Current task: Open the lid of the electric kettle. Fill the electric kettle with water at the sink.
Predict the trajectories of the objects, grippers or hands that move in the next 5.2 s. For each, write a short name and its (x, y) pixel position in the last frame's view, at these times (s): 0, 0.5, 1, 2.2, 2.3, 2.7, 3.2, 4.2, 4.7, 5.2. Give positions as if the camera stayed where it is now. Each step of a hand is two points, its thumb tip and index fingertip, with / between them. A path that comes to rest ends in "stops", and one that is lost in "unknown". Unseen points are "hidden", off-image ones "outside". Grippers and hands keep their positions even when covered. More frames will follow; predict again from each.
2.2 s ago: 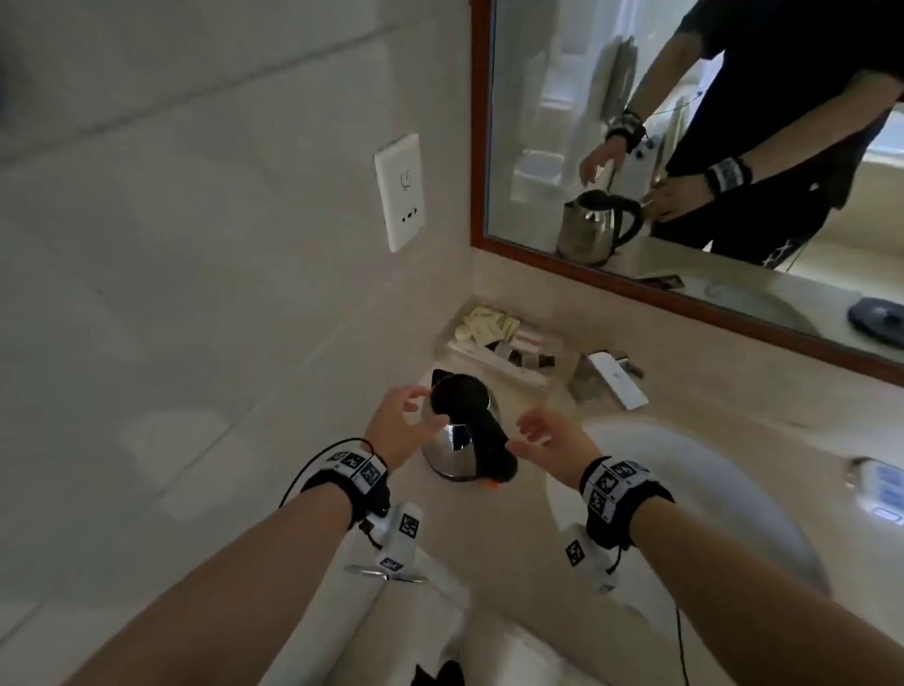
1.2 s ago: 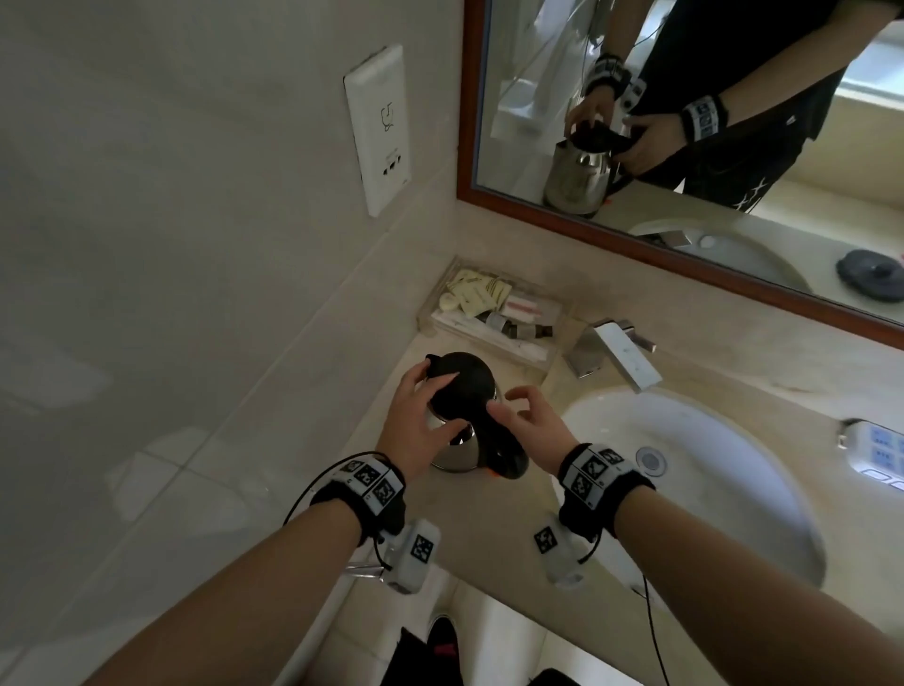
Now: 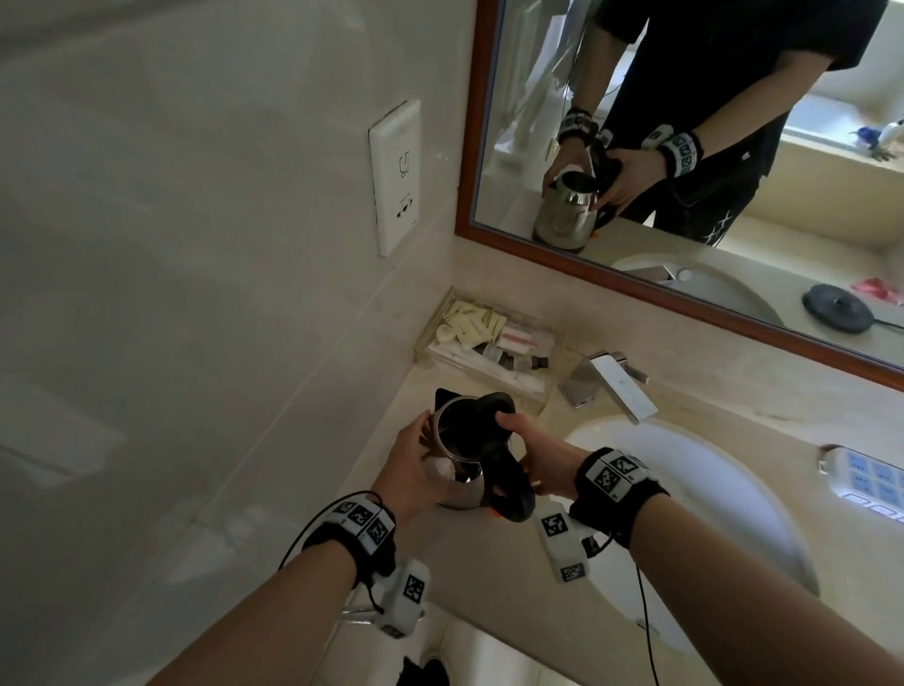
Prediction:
steel electric kettle with black lid and handle: (472, 451) (476, 454) (586, 491) (652, 478) (649, 475) (635, 469) (634, 459) stops
left hand: (468, 484)/(446, 424) (473, 482)/(436, 419) (555, 506)/(538, 446) (650, 378)/(654, 370) (647, 380)/(650, 374) (648, 378)/(647, 376) (642, 370)/(643, 367) (637, 365)/(638, 363) stops
right hand: (495, 414)/(499, 427) (506, 434)/(498, 445) (640, 482)/(616, 504) (687, 474)/(679, 470) (680, 470)/(673, 467) (672, 458)/(655, 471) (671, 442)/(653, 453) stops

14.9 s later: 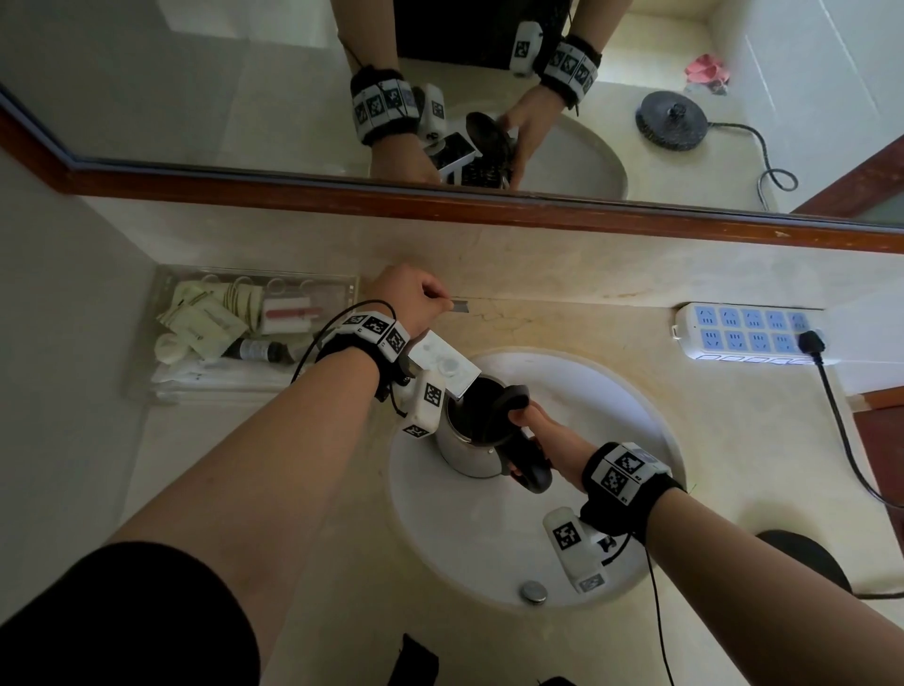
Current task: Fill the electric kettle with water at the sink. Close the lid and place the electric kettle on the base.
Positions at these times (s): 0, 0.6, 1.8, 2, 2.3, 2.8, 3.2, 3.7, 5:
steel electric kettle with black lid and handle: (482, 431) (482, 430) (483, 429) (484, 430) (484, 430) (482, 429) (482, 430) (485, 430) (551, 440)
left hand: (450, 301)/(450, 299) (449, 302)/(449, 301) (451, 300)/(451, 300) (451, 301)/(450, 299) (451, 301)/(451, 299) (450, 299)/(451, 299) (429, 295)/(455, 300) (429, 296)/(453, 313) (525, 427)/(510, 397)
right hand: (509, 412)/(502, 406) (509, 411)/(501, 399) (510, 411)/(501, 403) (509, 412)/(501, 402) (506, 411)/(499, 403) (507, 411)/(499, 402) (509, 410)/(501, 400) (513, 412)/(506, 402) (592, 419)/(580, 449)

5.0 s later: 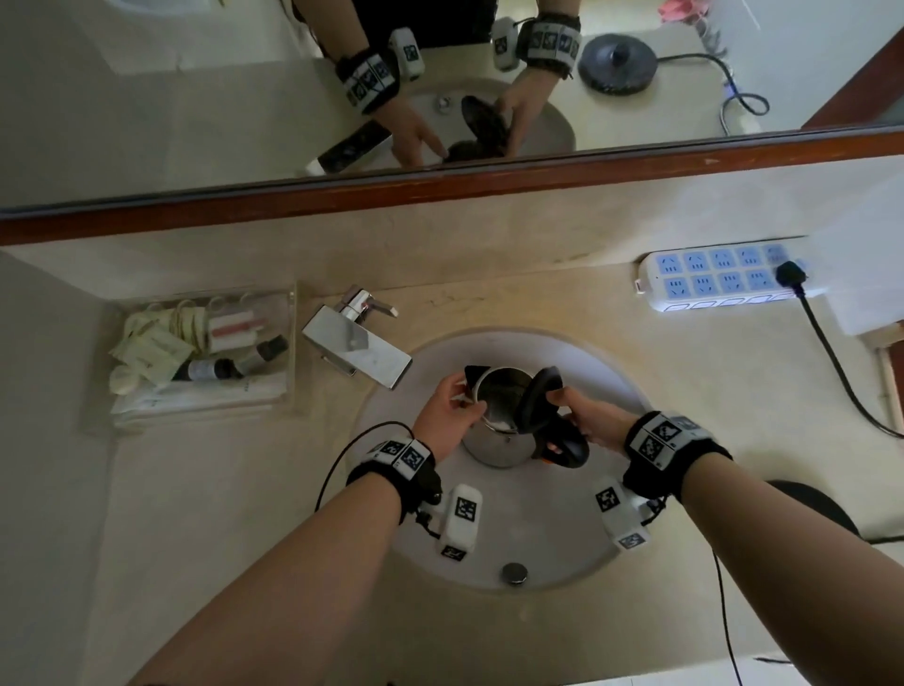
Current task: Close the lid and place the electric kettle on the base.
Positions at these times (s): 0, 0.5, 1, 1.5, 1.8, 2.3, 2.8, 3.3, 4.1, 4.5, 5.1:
steel electric kettle with black lid and handle: (510, 417) (510, 416) (500, 409) (500, 412) (501, 410) (522, 419) (630, 430) outside outside outside outside
left hand: (482, 408)/(468, 380) (477, 378)/(480, 385) (483, 389)/(473, 379) (484, 382)/(455, 363) (492, 381)/(467, 364) (511, 391)/(497, 368) (624, 383)/(620, 349) outside/(897, 435) outside outside outside
right hand: (542, 390)/(543, 422) (536, 386)/(537, 391) (516, 430)/(534, 381) (533, 445)/(536, 381) (529, 448)/(537, 442) (552, 460)/(559, 453) (679, 485)/(689, 486) outside outside outside outside

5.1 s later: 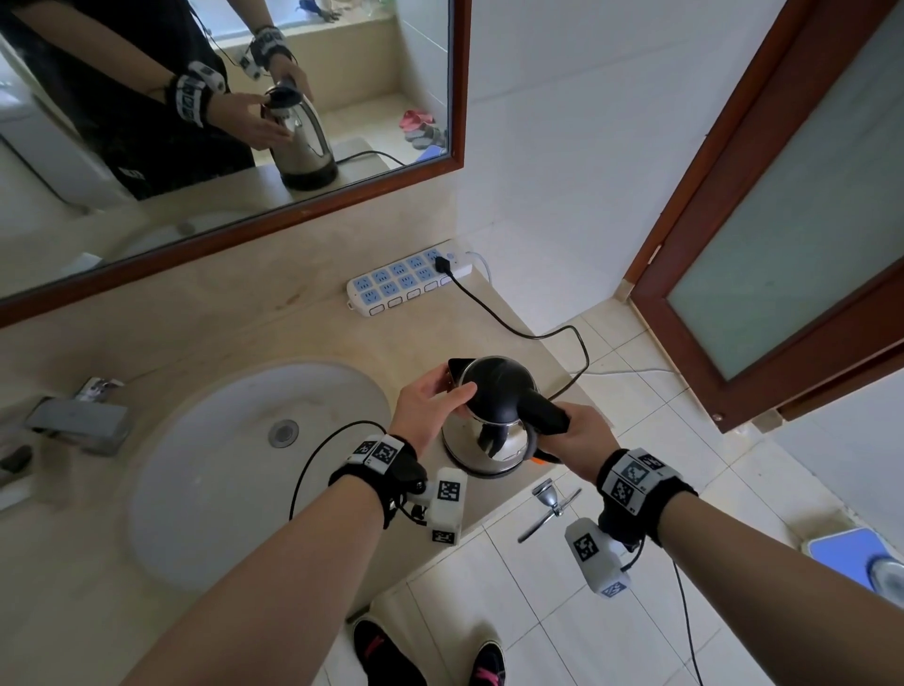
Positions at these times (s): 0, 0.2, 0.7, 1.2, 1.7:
right hand: (532, 439)/(537, 436) (529, 429)/(538, 427) (555, 473)/(560, 445) (558, 512)/(537, 445) (561, 505)/(540, 450)

